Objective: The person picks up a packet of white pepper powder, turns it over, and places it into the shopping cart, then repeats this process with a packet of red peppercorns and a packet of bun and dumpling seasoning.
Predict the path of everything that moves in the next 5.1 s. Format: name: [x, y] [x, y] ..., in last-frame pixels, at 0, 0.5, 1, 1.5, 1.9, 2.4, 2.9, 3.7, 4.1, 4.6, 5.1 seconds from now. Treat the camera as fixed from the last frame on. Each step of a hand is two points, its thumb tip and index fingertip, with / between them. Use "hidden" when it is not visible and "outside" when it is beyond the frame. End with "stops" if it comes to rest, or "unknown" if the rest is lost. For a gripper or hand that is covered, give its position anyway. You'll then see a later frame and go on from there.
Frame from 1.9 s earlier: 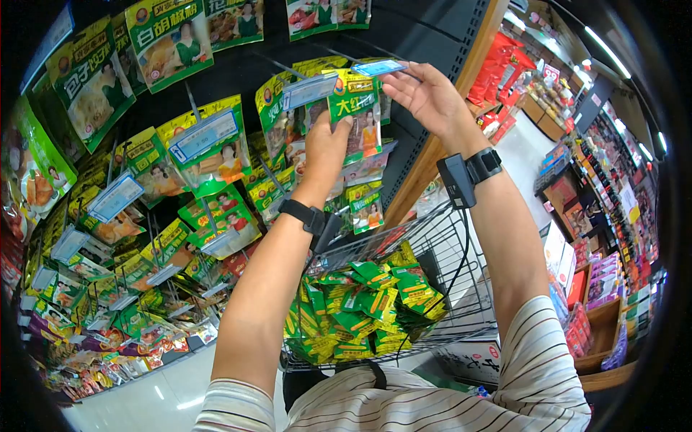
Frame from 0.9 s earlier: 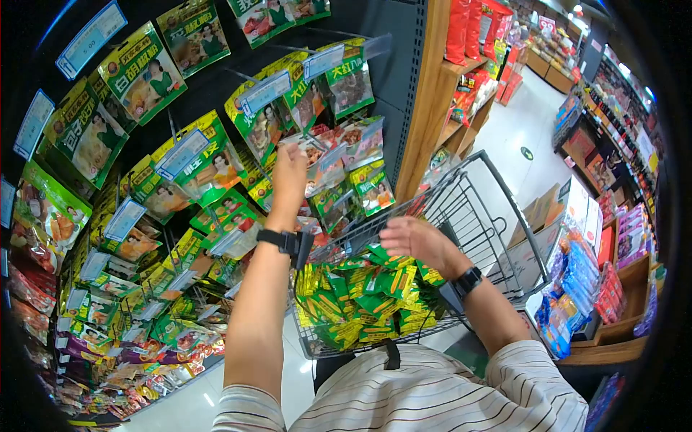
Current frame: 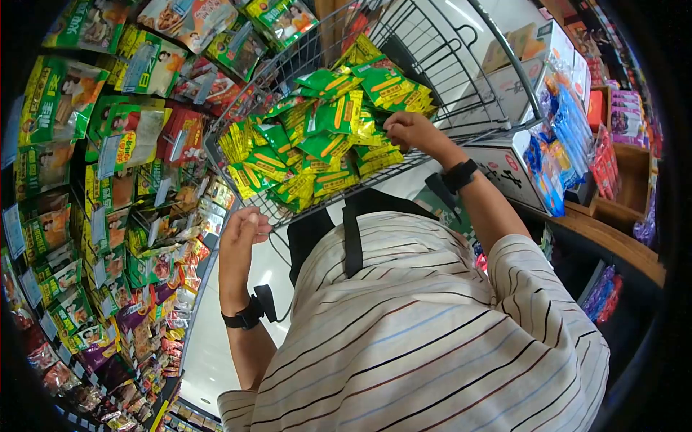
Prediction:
left hand: [253, 215]/[260, 211] [250, 226]/[258, 222] [238, 231]/[246, 227] [226, 250]/[234, 246] [217, 254]/[227, 250] [212, 258]/[223, 254] [211, 260]/[222, 256] [209, 259]/[220, 256] [210, 259]/[220, 255] [218, 250]/[228, 246] [234, 242]/[243, 238]
right hand: [389, 128]/[387, 129] [366, 162]/[367, 164] [327, 181]/[327, 183] [302, 203]/[295, 202] [290, 199]/[276, 192] [289, 183]/[270, 171] [288, 190]/[279, 182] [297, 191]/[293, 185] [306, 195]/[301, 187] [299, 195]/[297, 191] [305, 200]/[305, 200]

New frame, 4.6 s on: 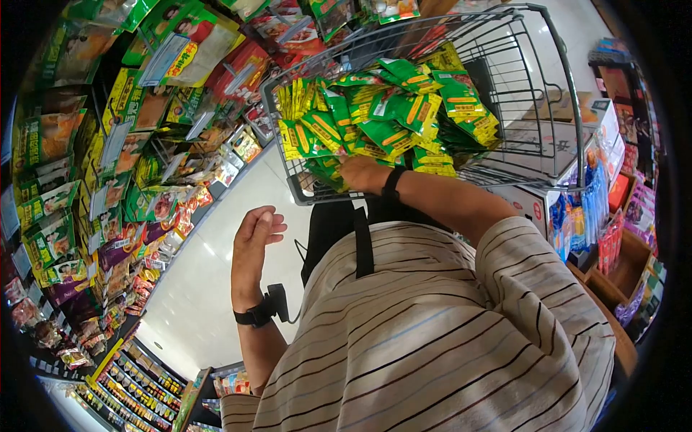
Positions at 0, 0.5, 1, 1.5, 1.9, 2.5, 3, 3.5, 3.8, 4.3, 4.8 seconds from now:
white pepper powder packet: hidden [335, 174] [342, 175] [361, 177] [345, 158] [352, 143] [335, 136] [288, 133] [269, 144] [274, 150] [264, 153]
white pepper powder packet: hidden hidden hidden hidden hidden [397, 137] [394, 117] [380, 116] [384, 118] [395, 137] [383, 147]
left hand: [267, 213]/[275, 211] [292, 210]/[298, 206] [319, 195]/[322, 191] [363, 192]/[358, 165] [339, 157]/[341, 152] [314, 142]/[320, 146] [297, 147]/[302, 152] [254, 158]/[261, 160] [233, 168]/[241, 172] [235, 175]/[245, 179] [225, 184]/[234, 183]
right hand: [349, 175]/[346, 170] [360, 183]/[357, 182] [367, 197]/[362, 196] [386, 185]/[373, 184] [393, 125]/[387, 110] [389, 127]/[383, 134] [401, 117]/[384, 117] [417, 118]/[398, 113] [418, 120]/[401, 114] [417, 140]/[409, 134] [401, 118]/[398, 110]

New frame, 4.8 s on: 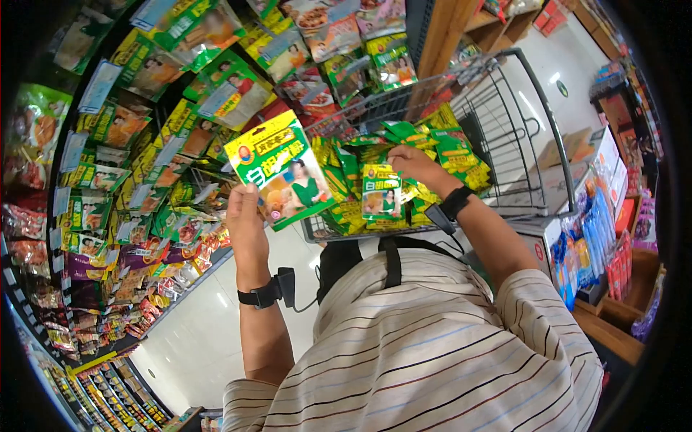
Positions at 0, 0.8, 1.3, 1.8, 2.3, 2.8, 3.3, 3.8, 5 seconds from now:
white pepper powder packet: [279, 171] [265, 94] [286, 110] [304, 116] [302, 100] [291, 62] outside [113, 7] [57, 163]
left hand: [249, 186]/[255, 189] [251, 154]/[256, 141] [277, 167]/[276, 156] [295, 168]/[292, 155] [291, 158]/[296, 145] [277, 130]/[284, 114] [152, 51]/[179, 30] [95, 68]/[135, 43] [104, 123]/[203, 59]
right hand: [389, 161]/[389, 158] [308, 74]/[296, 80] [306, 83]/[285, 81] [326, 71]/[310, 78] [335, 52]/[311, 58] outside/[298, 10] outside unknown

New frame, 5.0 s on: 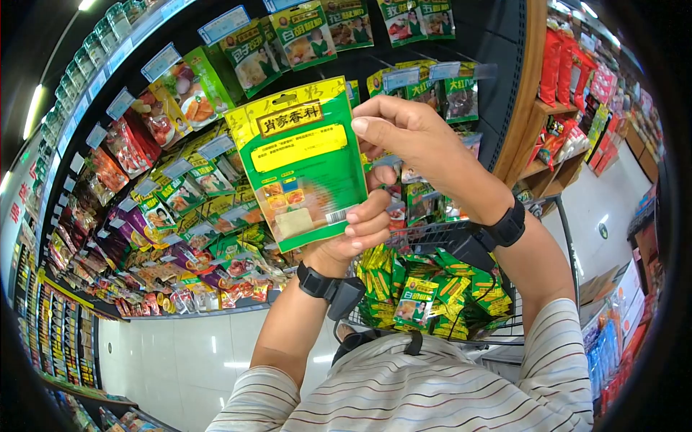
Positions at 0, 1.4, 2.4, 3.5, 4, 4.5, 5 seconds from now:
white pepper powder packet: [301, 164] [305, 143] [283, 73] [305, 44] [308, 43] [304, 39] [304, 39]
blue hinged price tag: [287, 3] [287, 3] outside outside outside outside hidden
left hand: [325, 167]/[390, 177] [325, 153]/[366, 162] [259, 91]/[266, 82] [290, 57]/[288, 46] [297, 52]/[291, 47] [281, 60]/[274, 50] [380, 252]/[382, 248]
right hand: [358, 122]/[352, 130] [354, 105]/[354, 118] outside outside outside [402, 145]/[393, 137] [514, 267]/[508, 268]

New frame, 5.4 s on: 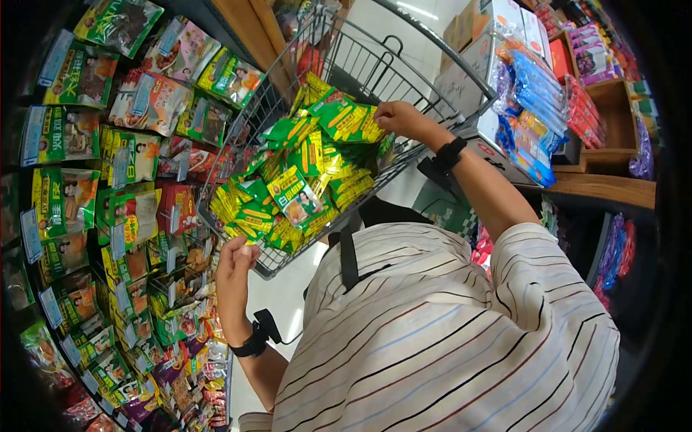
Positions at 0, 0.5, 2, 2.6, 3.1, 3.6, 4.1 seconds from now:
left hand: [243, 247]/[246, 240] [246, 249]/[249, 244] [252, 254]/[254, 252] [243, 259]/[248, 257] [245, 258]/[249, 257] [263, 243]/[264, 240] [245, 218]/[250, 203]
right hand: [377, 120]/[378, 123] [362, 168]/[363, 169] [351, 185]/[352, 182] [351, 188]/[351, 181] [348, 182]/[349, 180] [332, 180]/[334, 176] [248, 152]/[248, 142]

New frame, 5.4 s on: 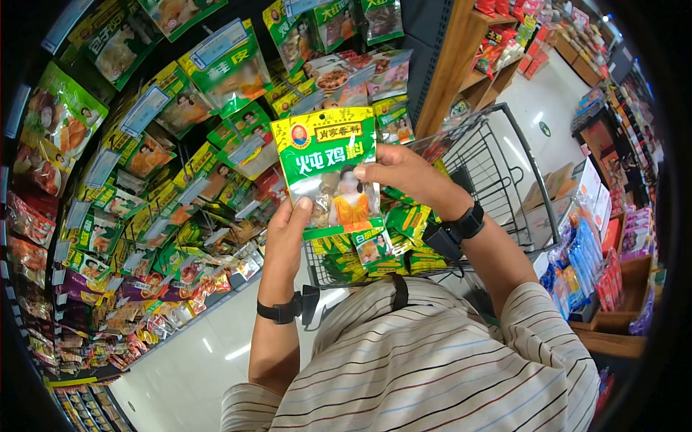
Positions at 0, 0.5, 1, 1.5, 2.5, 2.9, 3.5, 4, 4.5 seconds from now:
chicken stew seasoning packet: [330, 173] [332, 170] [338, 174] [331, 168] [286, 175] [291, 171] [312, 161] [326, 161] [324, 159]
left hand: [305, 199]/[315, 187] [305, 194]/[318, 187] [321, 201]/[326, 186] [308, 166]/[315, 156] [303, 171]/[334, 184] [308, 164]/[346, 181] [331, 151]/[370, 167] [341, 153]/[388, 177] [330, 146]/[378, 173]
right hand: [358, 170]/[343, 164] [360, 167]/[345, 162] [364, 169]/[352, 168] [359, 160]/[351, 166] [356, 163]/[347, 169] [366, 139]/[358, 147] [380, 123]/[369, 130] [388, 123]/[383, 134] [383, 120]/[377, 128]

